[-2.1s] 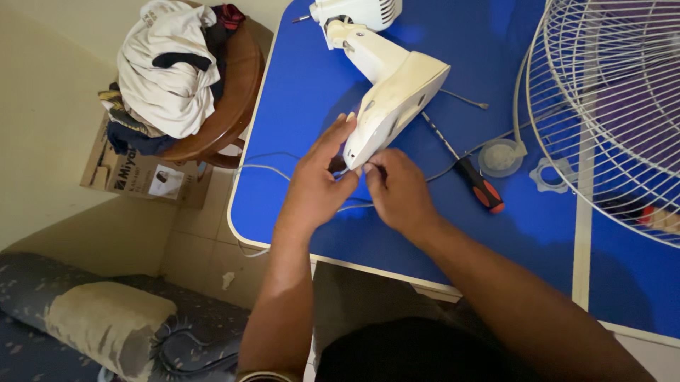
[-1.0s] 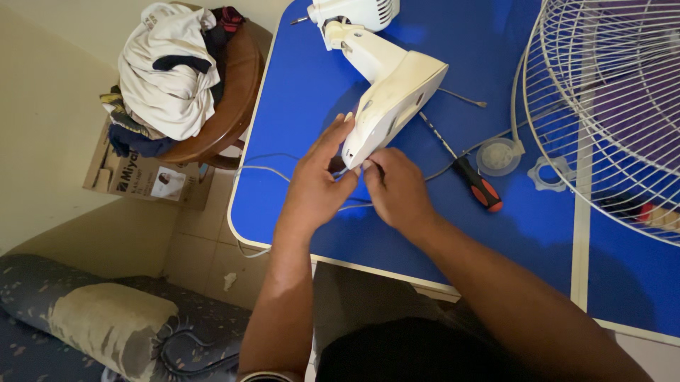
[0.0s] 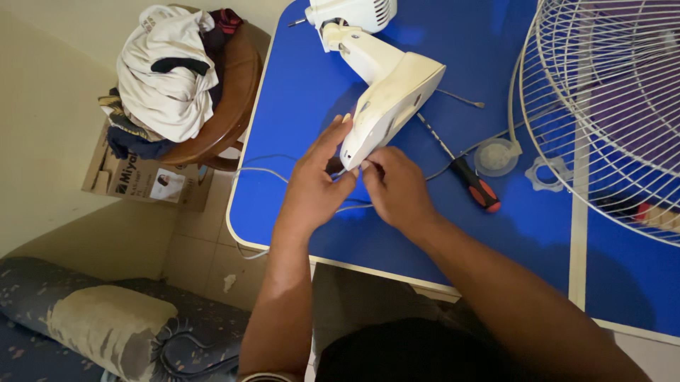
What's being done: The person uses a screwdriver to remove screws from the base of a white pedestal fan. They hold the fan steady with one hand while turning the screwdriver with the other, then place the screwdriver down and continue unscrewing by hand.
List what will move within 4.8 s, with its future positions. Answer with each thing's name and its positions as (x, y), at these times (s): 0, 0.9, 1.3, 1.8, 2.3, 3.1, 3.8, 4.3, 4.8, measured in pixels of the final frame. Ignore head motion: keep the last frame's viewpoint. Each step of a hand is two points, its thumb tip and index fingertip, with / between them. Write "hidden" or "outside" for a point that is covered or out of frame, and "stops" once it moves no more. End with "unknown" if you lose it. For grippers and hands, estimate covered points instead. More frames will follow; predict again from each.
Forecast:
screwdriver with red and black handle: (459, 166) (459, 166) (459, 166) (455, 163) (463, 161) (445, 197) (443, 195) (439, 199) (433, 202)
right hand: (367, 166)/(367, 162) (365, 164)/(368, 161) (405, 164)/(414, 154) (466, 166)/(469, 163) (469, 173)/(479, 162) (452, 204)/(449, 197) (447, 201)/(443, 196) (443, 204)/(433, 193) (435, 206)/(439, 208)

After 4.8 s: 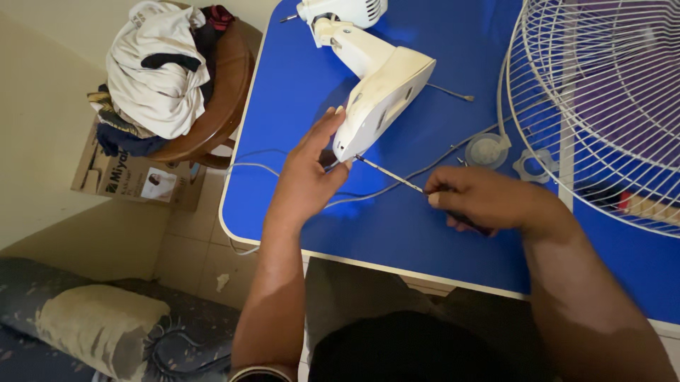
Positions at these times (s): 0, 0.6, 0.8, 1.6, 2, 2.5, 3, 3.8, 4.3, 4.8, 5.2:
right hand: (430, 200)/(434, 202) (426, 199)/(431, 202) (427, 207)/(430, 194) (424, 208)/(428, 196) (424, 201)/(428, 195) (422, 196)/(423, 198) (423, 194)/(426, 200) (423, 195)/(427, 191) (421, 188)/(417, 198) (422, 197)/(422, 195) (417, 209)/(421, 194)

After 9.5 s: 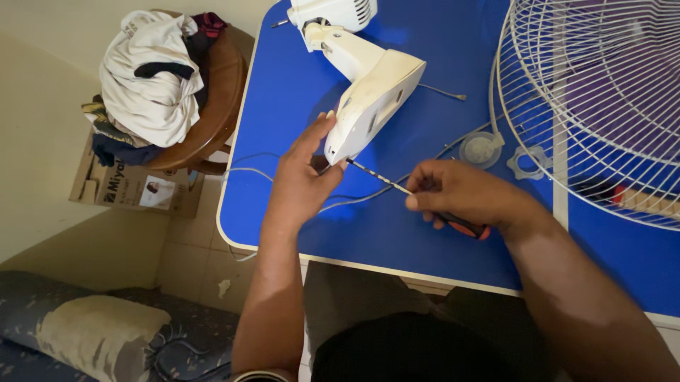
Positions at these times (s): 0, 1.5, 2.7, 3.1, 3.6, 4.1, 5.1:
screwdriver with red and black handle: (418, 197) (414, 198) (440, 149) (435, 148) (437, 104) stops
white fan body with base and motor: (368, 84) (366, 84) (374, 86) (371, 82) (353, 94) (363, 100) (383, 95)
small metal screw: (454, 159) (454, 159) (454, 159) (454, 159) (454, 159) (468, 162) (427, 111)
left hand: (343, 163)/(331, 115) (338, 167)/(328, 120) (341, 149)/(331, 110) (338, 149)/(328, 109) (332, 151)/(320, 112) (342, 159)/(331, 119) (358, 152)/(340, 107)
right hand: (408, 205)/(410, 199) (409, 194)/(408, 200) (436, 156)/(444, 150) (437, 150)/(454, 147) (483, 177)/(487, 169) (473, 170)/(481, 170) (432, 115)/(434, 113)

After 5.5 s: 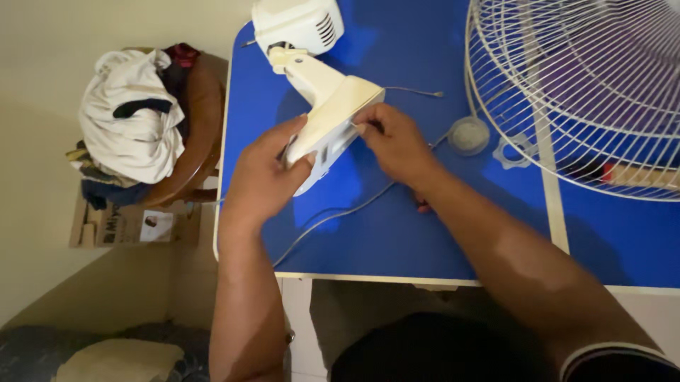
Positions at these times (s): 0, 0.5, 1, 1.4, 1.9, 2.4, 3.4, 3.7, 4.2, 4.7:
screwdriver with red and black handle: (419, 197) (419, 197) (419, 197) (419, 197) (419, 197) (419, 197) (419, 197) (419, 197) (405, 163) (419, 154)
right hand: (360, 129)/(359, 122) (354, 126)/(353, 123) (356, 120)/(355, 120) (352, 119)/(353, 121) (352, 119)/(354, 122) (352, 120)/(353, 122) (349, 117)/(354, 119) (356, 114)/(360, 117) (394, 173)/(410, 162) (412, 165)/(423, 147)

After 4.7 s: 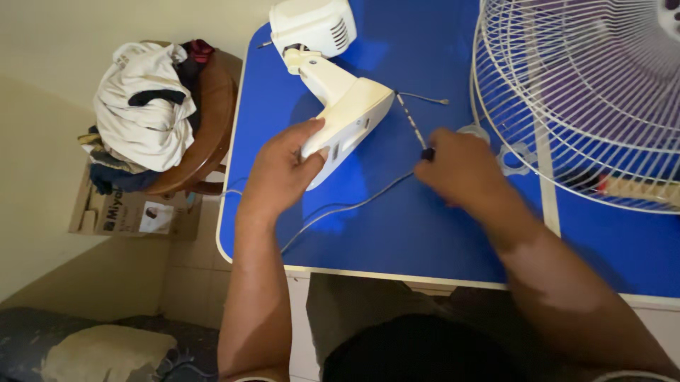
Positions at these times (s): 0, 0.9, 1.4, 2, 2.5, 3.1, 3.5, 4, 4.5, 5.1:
screwdriver with red and black handle: (427, 152) (433, 164) (431, 164) (429, 165) (425, 167) stops
right hand: (422, 167)/(432, 151) (438, 176)/(436, 165) (433, 178)/(432, 167) (434, 178)/(431, 166) (423, 174)/(424, 171) (421, 178)/(425, 170) (420, 176)/(425, 166) (417, 170)/(420, 169) stops

